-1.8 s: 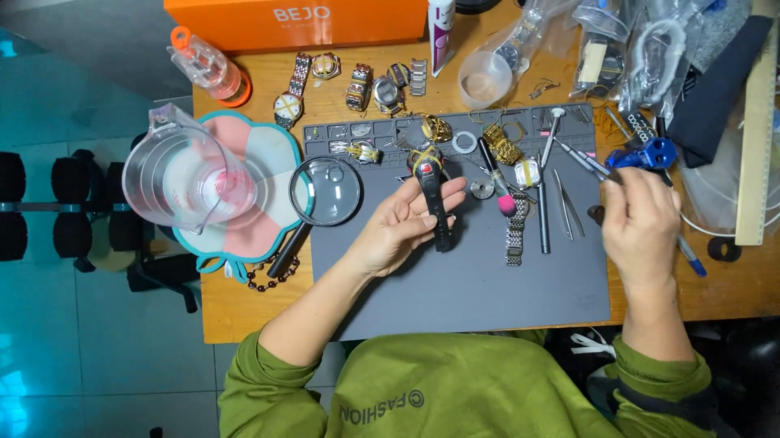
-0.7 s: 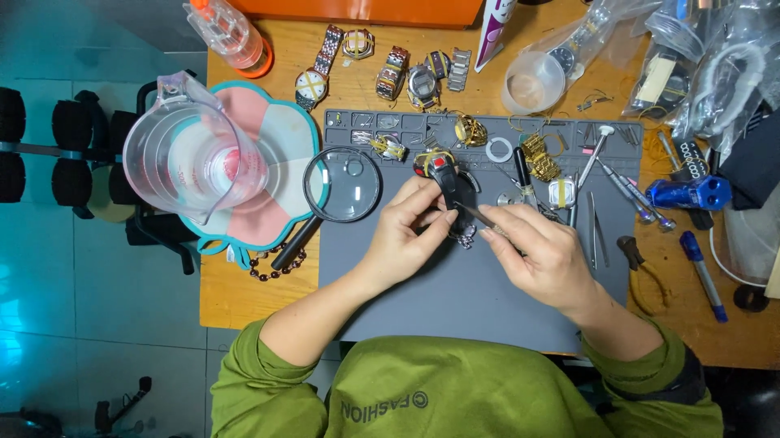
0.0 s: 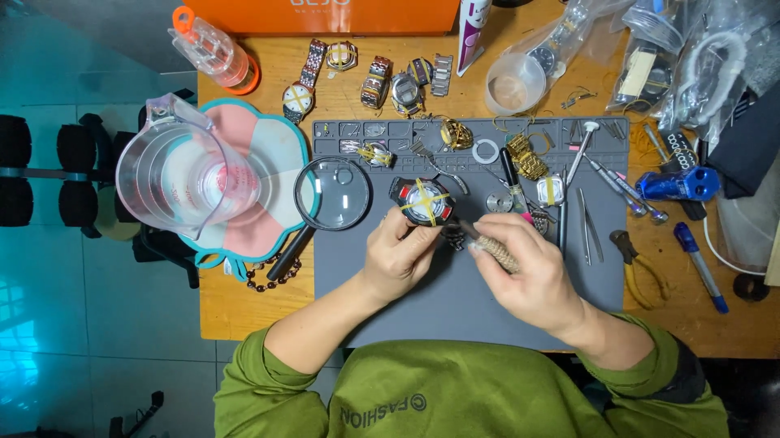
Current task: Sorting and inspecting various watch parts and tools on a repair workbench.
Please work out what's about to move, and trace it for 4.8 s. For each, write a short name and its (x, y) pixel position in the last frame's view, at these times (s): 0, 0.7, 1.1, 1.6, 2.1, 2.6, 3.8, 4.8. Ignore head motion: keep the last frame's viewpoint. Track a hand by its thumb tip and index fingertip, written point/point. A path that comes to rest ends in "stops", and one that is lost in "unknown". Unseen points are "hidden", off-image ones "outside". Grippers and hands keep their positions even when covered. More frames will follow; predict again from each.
black strap watch with yellow bands: (425, 204) (428, 197) (423, 189) (411, 175) (511, 224) (420, 175) (453, 183) (443, 184)
small knife with twine-wrapped handle: (487, 245) (478, 236) (480, 239) (488, 239) (564, 204) (513, 218) (470, 227) (482, 244)
left hand: (434, 229)/(445, 225) (432, 221)/(441, 218) (437, 215)/(436, 200) (414, 197)/(412, 192) (471, 254)/(463, 239) (429, 205)/(426, 183) (442, 215)/(454, 196) (440, 214)/(448, 198)
right hand: (478, 247)/(476, 229) (475, 245)/(468, 225) (469, 246)/(467, 221) (467, 250)/(465, 243) (520, 210)/(537, 207) (505, 230)/(499, 192) (475, 237)/(467, 219) (475, 246)/(466, 216)

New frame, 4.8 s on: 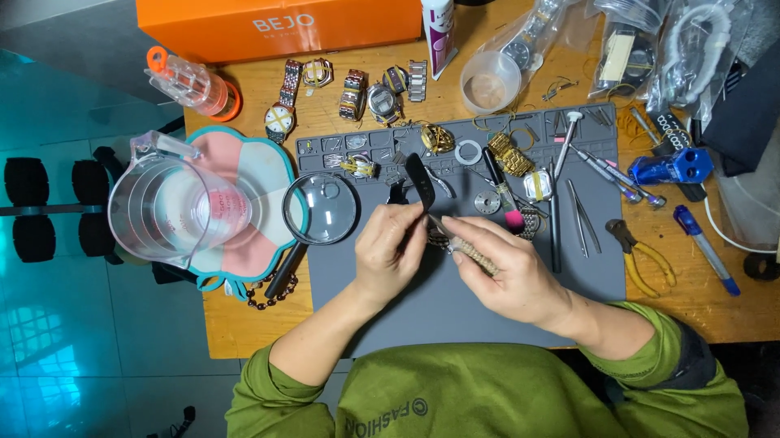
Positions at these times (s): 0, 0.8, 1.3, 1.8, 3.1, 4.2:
black strap watch with yellow bands: (419, 189) (405, 181) (424, 191) (421, 191) (413, 183) (410, 198)
small knife with twine-wrapped handle: (462, 246) (464, 238) (444, 226) (455, 240) (460, 240) (460, 233)
left hand: (421, 219)/(425, 202) (415, 211)/(409, 190) (420, 215)/(424, 199) (420, 217)/(424, 201) (421, 211)/(413, 187) (424, 220)/(425, 204)

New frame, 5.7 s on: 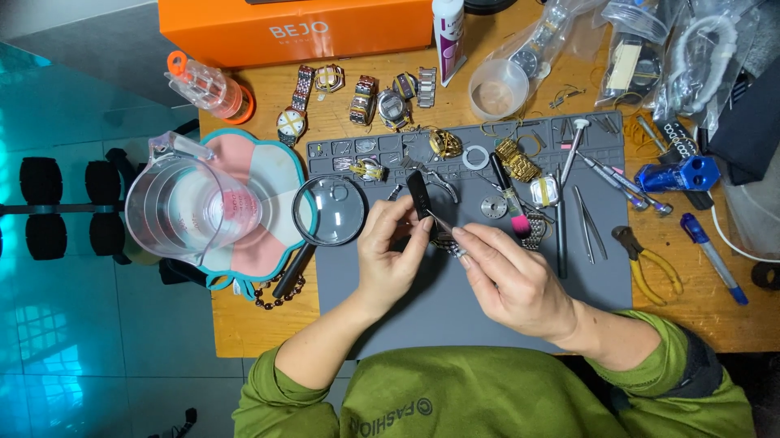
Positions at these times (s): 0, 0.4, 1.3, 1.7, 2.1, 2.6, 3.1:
black strap watch with yellow bands: (419, 201) (425, 203) (431, 218) (431, 221) (412, 195) (426, 203) (425, 211)
small knife with twine-wrapped handle: (448, 230) (449, 230) (472, 243) (451, 228) (474, 248) (472, 247) (468, 239)
left hand: (425, 222)/(415, 196) (429, 223)/(422, 198) (433, 229)/(434, 214) (425, 220)/(426, 208) (420, 209)/(411, 195) (432, 222)/(424, 200) (428, 224)/(431, 213)

